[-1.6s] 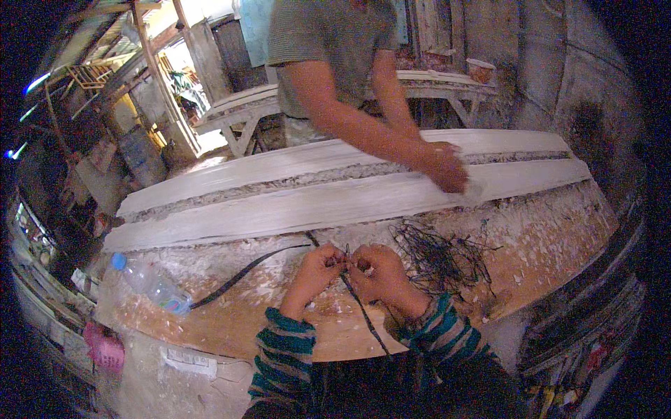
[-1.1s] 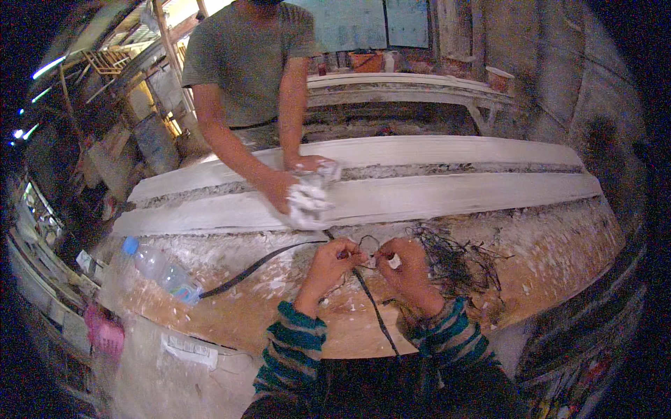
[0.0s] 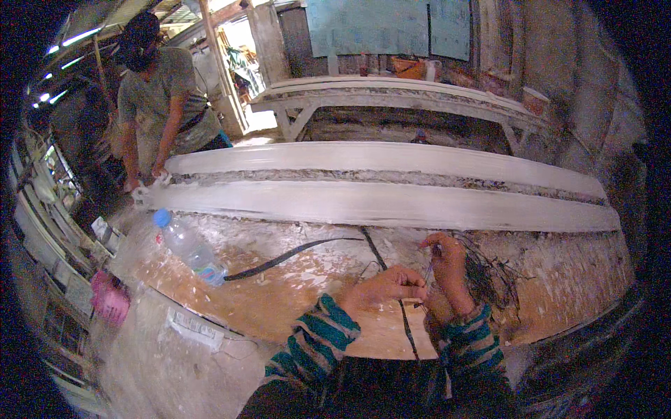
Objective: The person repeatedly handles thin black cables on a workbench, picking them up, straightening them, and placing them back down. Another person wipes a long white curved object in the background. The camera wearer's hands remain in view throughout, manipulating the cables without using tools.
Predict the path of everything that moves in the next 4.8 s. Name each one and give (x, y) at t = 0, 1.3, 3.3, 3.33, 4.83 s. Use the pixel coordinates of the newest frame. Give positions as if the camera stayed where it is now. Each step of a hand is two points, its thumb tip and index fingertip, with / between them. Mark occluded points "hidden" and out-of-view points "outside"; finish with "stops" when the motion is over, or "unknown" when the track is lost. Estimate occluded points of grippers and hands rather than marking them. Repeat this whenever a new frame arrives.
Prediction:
thin black wire strand: (428, 271) (378, 271) (379, 254) (380, 254) (433, 263)
left hand: (424, 296)/(422, 299) (377, 243)/(372, 240) (357, 226)/(358, 230) (358, 226)/(359, 231) (421, 287)/(414, 282)
right hand: (434, 249)/(428, 243) (399, 293)/(390, 285) (391, 280)/(398, 276) (391, 281)/(398, 276) (446, 228)/(437, 242)

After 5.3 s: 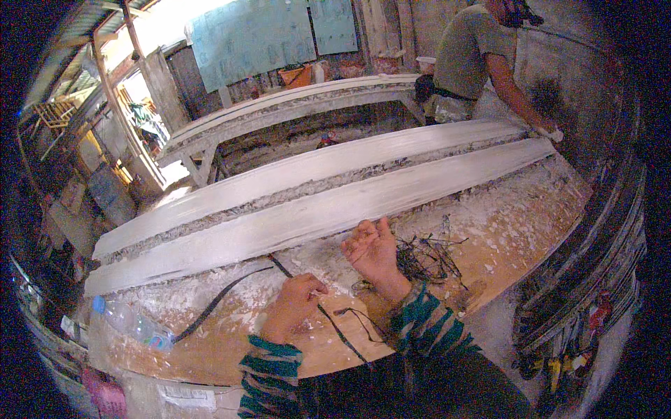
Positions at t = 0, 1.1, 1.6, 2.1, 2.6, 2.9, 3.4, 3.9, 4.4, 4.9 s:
flat black cable strip: (323, 311) (297, 310) (233, 275) (214, 288) (190, 297) (212, 288) (235, 272) (286, 230) (246, 248) (254, 252)
thin black wire strand: (338, 290) (304, 301) (285, 301) (285, 301) (285, 301) (285, 301) (285, 301) hidden hidden hidden
left hand: (317, 297)/(323, 292) (307, 288)/(308, 284) (261, 261)/(259, 259) (267, 266)/(262, 265) (244, 271)/(241, 269) (211, 274)/(209, 272) (243, 262)/(240, 258) (304, 269)/(301, 265) (306, 263)/(306, 263) (310, 267)/(313, 266)
right hand: (381, 217)/(365, 228) (402, 205)/(381, 212) (325, 261)/(322, 279) (369, 273)/(363, 288) (372, 316)/(355, 317) (346, 312)/(342, 304) (373, 245)/(381, 249) (386, 210)/(376, 208) (319, 268)/(321, 268) (319, 269)/(322, 268)

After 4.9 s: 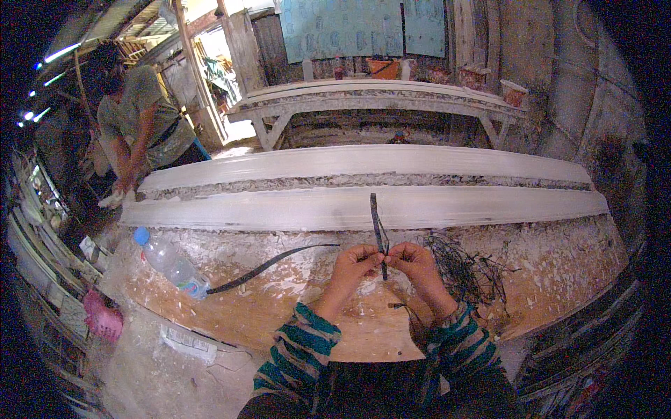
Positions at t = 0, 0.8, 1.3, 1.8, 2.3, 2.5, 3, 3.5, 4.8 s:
flat black cable strip: (377, 224) (356, 221) (355, 221) (350, 223) (358, 220) (370, 241) (366, 227) (367, 217) (376, 224)
left hand: (381, 254)/(382, 254) (369, 245)/(371, 249) (369, 246)/(371, 249) (370, 245)/(369, 247) (379, 251)/(383, 251) (386, 257)/(387, 254) (383, 261)/(387, 253) (379, 256)/(383, 253) (382, 256)/(376, 258)
right hand: (388, 259)/(391, 258) (391, 259)/(393, 253) (384, 272)/(377, 263) (388, 264)/(390, 262) (397, 254)/(397, 258) (396, 253)/(396, 257) (394, 256)/(391, 257) (391, 253)/(391, 257) (398, 246)/(394, 256)

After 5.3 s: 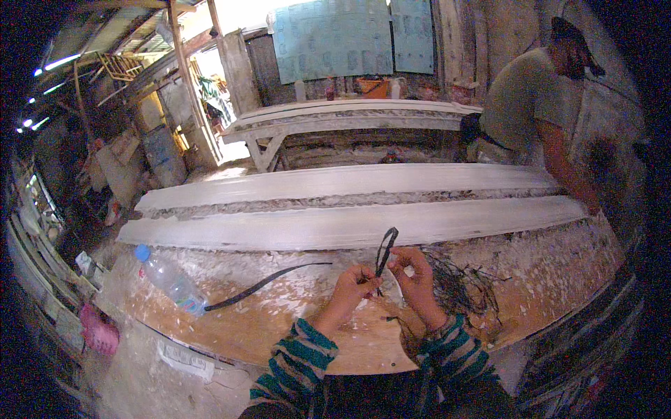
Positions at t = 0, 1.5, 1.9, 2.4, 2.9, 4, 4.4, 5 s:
flat black cable strip: (385, 252) (328, 264) (269, 244) (328, 233) (346, 235) (341, 247) (337, 248) (357, 252)
left hand: (380, 280)/(374, 280) (304, 253)/(303, 252) (286, 245)/(282, 252) (348, 257)/(343, 260) (361, 265)/(359, 267) (366, 268)/(365, 268) (364, 267)/(362, 269) (372, 270)/(368, 271)
right hand: (389, 264)/(393, 254) (412, 284)/(410, 286) (385, 275)/(386, 277) (389, 271)/(386, 253) (377, 288)/(368, 280) (378, 279)/(378, 272) (379, 279)/(378, 271) (380, 275)/(380, 282)

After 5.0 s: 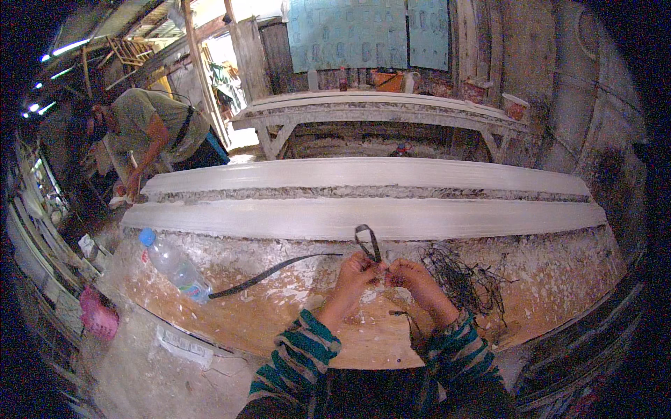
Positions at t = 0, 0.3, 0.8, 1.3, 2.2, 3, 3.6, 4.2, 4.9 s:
flat black cable strip: (369, 244) (382, 245) (384, 232) (391, 233) (397, 251) (391, 267) (388, 261) (391, 262) (387, 270)
left hand: (383, 264)/(378, 265) (387, 267)/(379, 268) (387, 267)/(380, 265) (387, 267)/(383, 267) (382, 268)/(376, 264) (388, 274)/(389, 267) (388, 269)/(380, 250) (387, 269)/(374, 244) (384, 266)/(382, 263)

